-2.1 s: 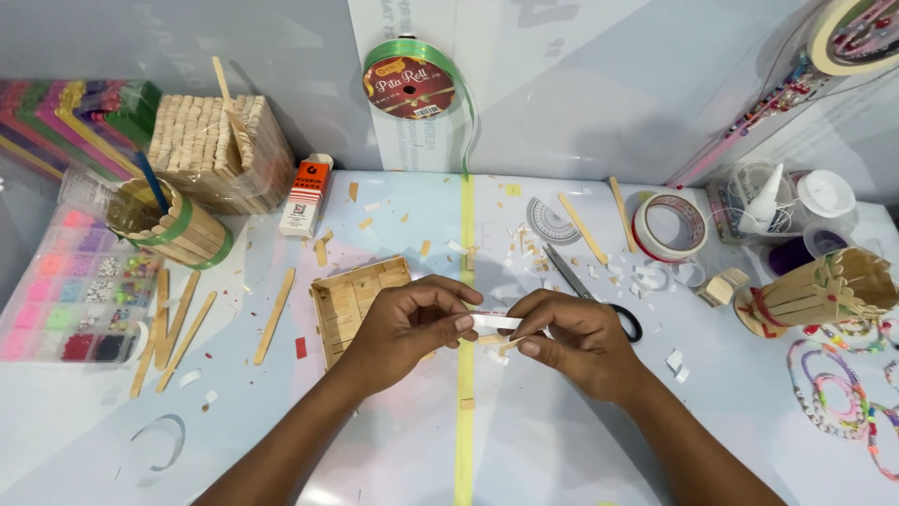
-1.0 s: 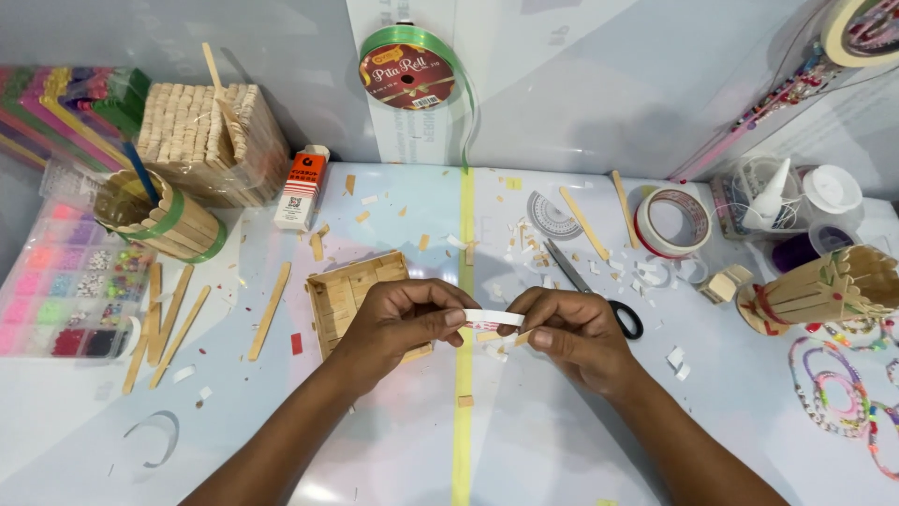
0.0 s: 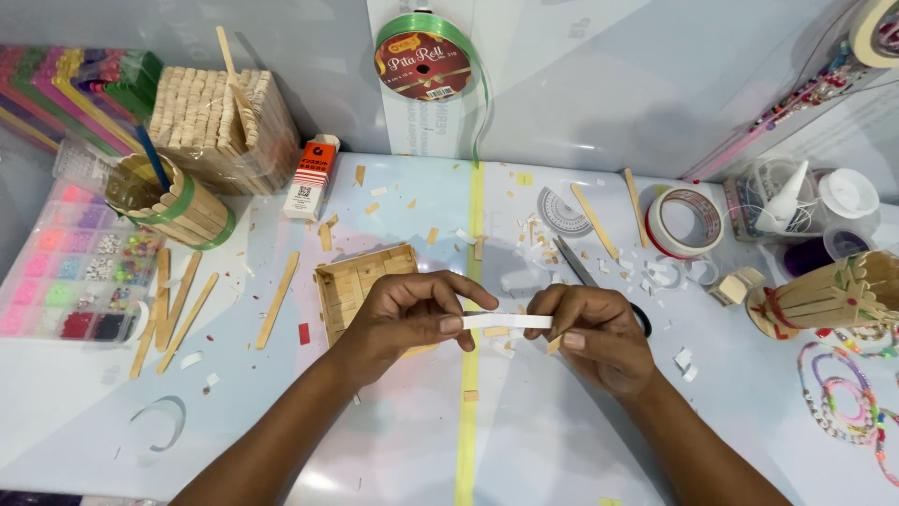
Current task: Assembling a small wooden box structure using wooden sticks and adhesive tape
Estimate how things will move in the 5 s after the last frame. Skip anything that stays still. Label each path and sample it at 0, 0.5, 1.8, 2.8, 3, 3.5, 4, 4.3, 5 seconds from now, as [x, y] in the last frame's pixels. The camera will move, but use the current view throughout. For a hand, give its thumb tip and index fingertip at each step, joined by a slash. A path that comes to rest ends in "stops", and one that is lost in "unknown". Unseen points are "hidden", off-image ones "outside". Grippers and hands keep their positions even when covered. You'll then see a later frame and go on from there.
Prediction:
thin, nearly used-up white tape roll: [506, 322] [499, 325] [468, 355] [299, 305] [256, 293] outside [23, 412] stops
small cut piece of wooden stick: [553, 344] [540, 343] [512, 374] [519, 351] [551, 313] [546, 294] [588, 251] hidden hidden
left hand: [456, 323]/[456, 327] [456, 330]/[458, 330] [488, 339]/[474, 369] [471, 335]/[451, 340] [290, 312]/[297, 304] [74, 417]/[52, 406] [238, 291]/[232, 275] [406, 246]/[409, 231] [399, 228]/[407, 224]
right hand: [563, 340]/[560, 343] [550, 341]/[547, 342] [522, 368]/[517, 370] [533, 349]/[528, 352] [563, 314]/[557, 316] [558, 298]/[549, 297] [605, 251]/[621, 272] [712, 212]/[704, 202] [674, 222]/[686, 216]

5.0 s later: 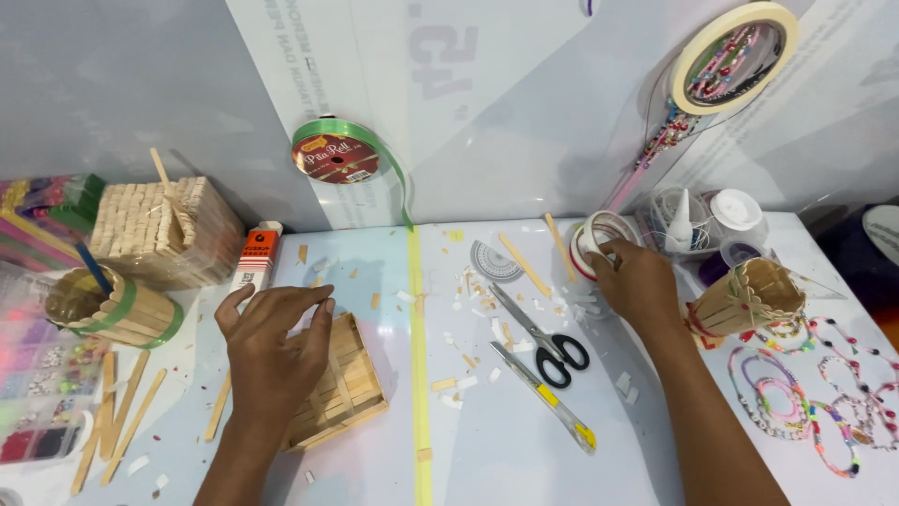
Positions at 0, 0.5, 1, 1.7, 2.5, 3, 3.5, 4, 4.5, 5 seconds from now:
white tape roll with red-printed core: [607, 240] [468, 304] [404, 350] [413, 353] [424, 361] [427, 363] [425, 363] [432, 347] [424, 357] [425, 359]
left hand: [325, 303]/[330, 299] [375, 339]/[376, 312] [354, 336]/[374, 329] [380, 342]/[396, 332] [408, 369]/[419, 358] [408, 368]/[419, 356] [402, 363]/[414, 357] [396, 359]/[402, 348] [400, 366]/[407, 351] [405, 370]/[409, 354]
right hand: [590, 258]/[601, 251] [499, 339]/[491, 322] [449, 373]/[435, 363] [448, 375]/[438, 368] [440, 371]/[425, 369] [441, 375]/[427, 372] [441, 369]/[429, 371] [437, 372]/[427, 370] [443, 365]/[433, 372] [447, 367]/[433, 371]

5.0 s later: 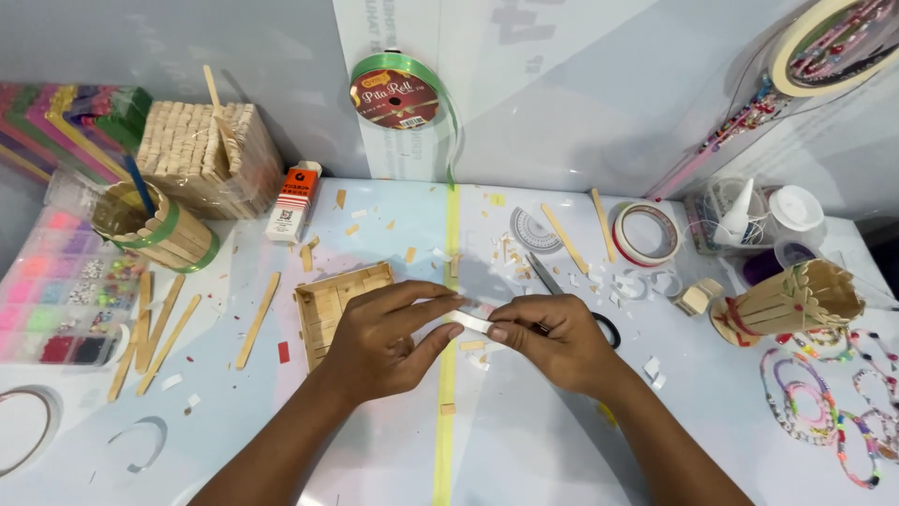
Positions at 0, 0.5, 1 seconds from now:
white tape roll with red-printed core: [473, 316] [486, 294] [489, 296]

